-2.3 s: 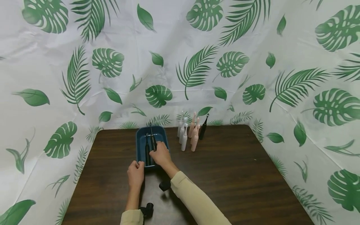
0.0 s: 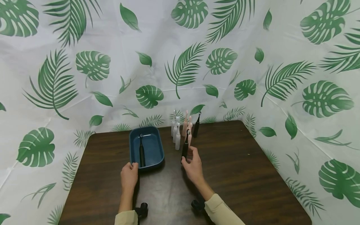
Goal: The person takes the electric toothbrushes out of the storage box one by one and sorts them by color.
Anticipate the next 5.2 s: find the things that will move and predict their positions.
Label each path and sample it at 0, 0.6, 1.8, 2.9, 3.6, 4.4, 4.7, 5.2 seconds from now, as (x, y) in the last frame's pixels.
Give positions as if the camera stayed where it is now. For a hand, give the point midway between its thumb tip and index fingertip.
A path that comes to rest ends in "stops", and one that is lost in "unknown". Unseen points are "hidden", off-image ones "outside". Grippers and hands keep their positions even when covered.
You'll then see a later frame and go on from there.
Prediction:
black electric toothbrush: (186, 148) (198, 144) (198, 133) stops
right hand: (186, 153) (199, 148) (199, 136) (199, 135) (193, 150) (157, 150) (146, 152) (142, 153)

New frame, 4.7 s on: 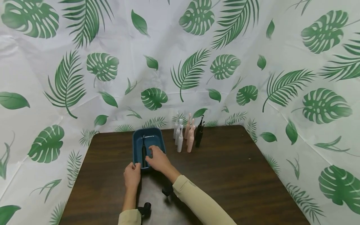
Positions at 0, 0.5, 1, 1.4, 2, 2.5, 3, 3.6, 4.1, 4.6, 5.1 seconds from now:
black electric toothbrush: (144, 153) (143, 150) (143, 149) (144, 149) (145, 147) (146, 141) (152, 139) (167, 143) (186, 144) (198, 143) (202, 140)
right hand: (150, 152) (145, 153) (146, 150) (147, 150) (148, 149) (146, 144) (153, 143) (169, 147) (187, 146) (199, 145) (203, 142)

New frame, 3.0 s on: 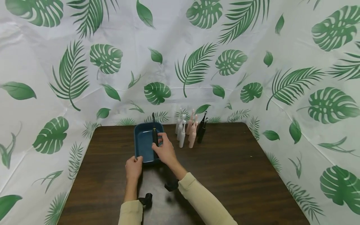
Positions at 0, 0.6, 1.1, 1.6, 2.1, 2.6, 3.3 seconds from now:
black electric toothbrush: (155, 135) (171, 139) (190, 140) (201, 139) (206, 137) (205, 138) hidden
right hand: (156, 139) (172, 143) (191, 143) (202, 142) (206, 139) (205, 139) unknown

